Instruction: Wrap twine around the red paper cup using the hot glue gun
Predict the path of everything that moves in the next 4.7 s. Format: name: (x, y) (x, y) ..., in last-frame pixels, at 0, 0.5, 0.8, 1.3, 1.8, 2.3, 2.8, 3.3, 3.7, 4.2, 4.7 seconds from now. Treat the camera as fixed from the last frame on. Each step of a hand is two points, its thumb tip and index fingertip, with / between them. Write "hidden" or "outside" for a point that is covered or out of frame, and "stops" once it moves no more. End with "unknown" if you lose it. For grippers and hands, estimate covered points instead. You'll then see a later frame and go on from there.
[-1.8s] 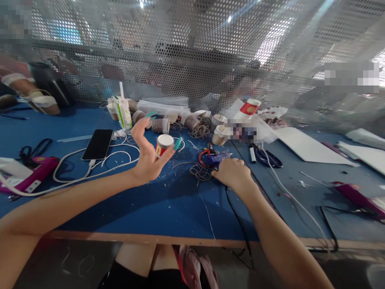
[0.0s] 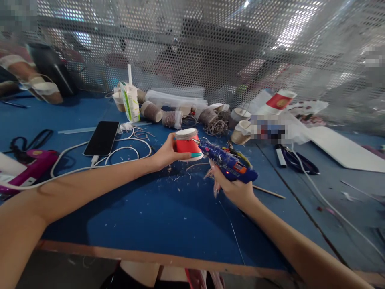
red paper cup with twine-wrapped base: (188, 145) (187, 145) (189, 145) (189, 146) (189, 146) (187, 145) (187, 149) (178, 146) stops
blue hot glue gun: (230, 161) (230, 162) (232, 159) (232, 154) (244, 163) (257, 172) stops
length of brown twine: (209, 172) (209, 172) (209, 172) (209, 172) (209, 172) (209, 172) (213, 175) (215, 176) (213, 181) (210, 184) (206, 187)
left hand: (193, 155)/(184, 136) (193, 156)/(186, 136) (193, 156)/(187, 134) (192, 158)/(185, 135) (188, 161)/(184, 133) (178, 152)/(176, 126) (176, 159)/(179, 142) (177, 160)/(186, 135) (189, 185)/(190, 162) (190, 174)/(184, 174) (193, 175)/(184, 173)
right hand: (205, 163)/(210, 169) (206, 163)/(215, 174) (208, 162)/(216, 175) (215, 155)/(222, 168) unknown

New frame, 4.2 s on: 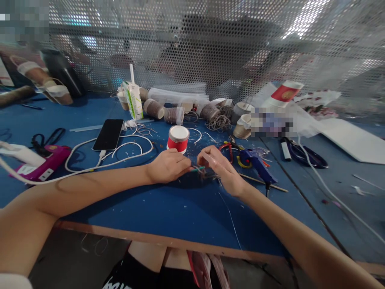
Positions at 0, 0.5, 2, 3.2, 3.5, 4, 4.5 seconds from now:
red paper cup with twine-wrapped base: (178, 140) (178, 140) (185, 145) (190, 148) stops
left hand: (191, 167)/(186, 168) (194, 168)/(187, 167) (187, 157)/(185, 130) (184, 161)/(195, 138) (185, 161)/(194, 140) stops
right hand: (205, 155)/(200, 164) (200, 162)/(196, 169) (207, 150)/(206, 160) (200, 151)/(197, 159) stops

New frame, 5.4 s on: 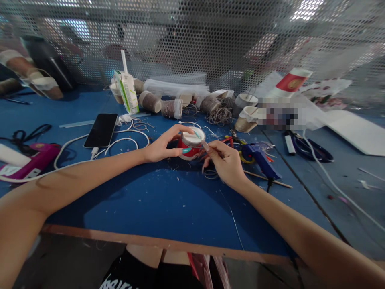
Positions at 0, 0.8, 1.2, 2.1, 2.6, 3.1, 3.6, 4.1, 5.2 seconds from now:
left hand: (186, 152)/(192, 135) (186, 152)/(193, 135) (186, 150)/(193, 135) (186, 152)/(192, 135) (186, 151)/(192, 135) (187, 150)/(193, 135) (183, 153)/(192, 136) (184, 152)/(192, 132) (186, 153)/(190, 126)
right hand: (203, 145)/(202, 154) (204, 144)/(202, 154) (205, 144)/(203, 153) (203, 150)/(203, 151) (201, 148)/(205, 153) (206, 147)/(205, 153) (205, 148)/(204, 154) (204, 147)/(205, 152) (206, 161)/(206, 132)

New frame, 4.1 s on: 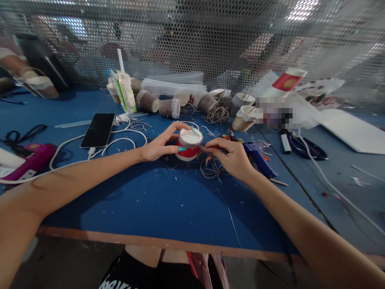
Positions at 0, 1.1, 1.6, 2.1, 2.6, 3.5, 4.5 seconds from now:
left hand: (182, 151)/(190, 131) (183, 153)/(188, 125) (169, 120)/(174, 116) (162, 109)/(157, 109) (176, 105)/(173, 101) (184, 121)/(182, 135) (197, 134)/(187, 147)
right hand: (201, 146)/(202, 151) (204, 160)/(203, 131) (204, 161)/(204, 133) (205, 162)/(209, 134) unknown

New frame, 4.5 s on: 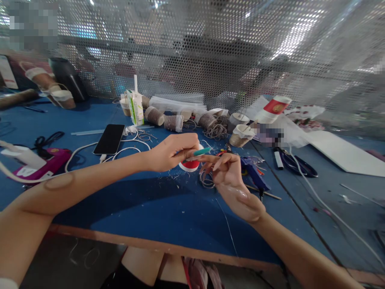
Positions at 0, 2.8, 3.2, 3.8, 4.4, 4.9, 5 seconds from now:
red paper cup with twine-wrapped base: (190, 162) (191, 160) (191, 160) (191, 160) (191, 156) stops
left hand: (198, 148)/(189, 158) (169, 150)/(173, 142) (169, 151)/(172, 141) (167, 144)/(171, 138) (182, 173)/(183, 161) (191, 165)/(185, 136) (189, 163)/(185, 138)

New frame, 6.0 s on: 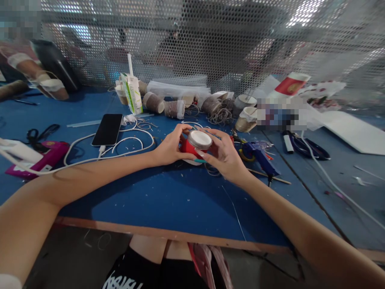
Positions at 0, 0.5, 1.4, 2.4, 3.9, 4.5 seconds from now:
red paper cup with twine-wrapped base: (197, 147) (194, 145) (195, 142) (191, 141) (189, 137) (184, 139)
left hand: (198, 161)/(192, 129) (197, 156)/(193, 129) (191, 151)/(196, 126) (193, 153)/(193, 126) (193, 146)/(189, 123) (191, 150)/(181, 115)
right hand: (200, 154)/(202, 131) (205, 150)/(208, 132) (196, 158)/(205, 124) (217, 148)/(216, 148) (236, 129)/(230, 139) (205, 148)/(217, 145)

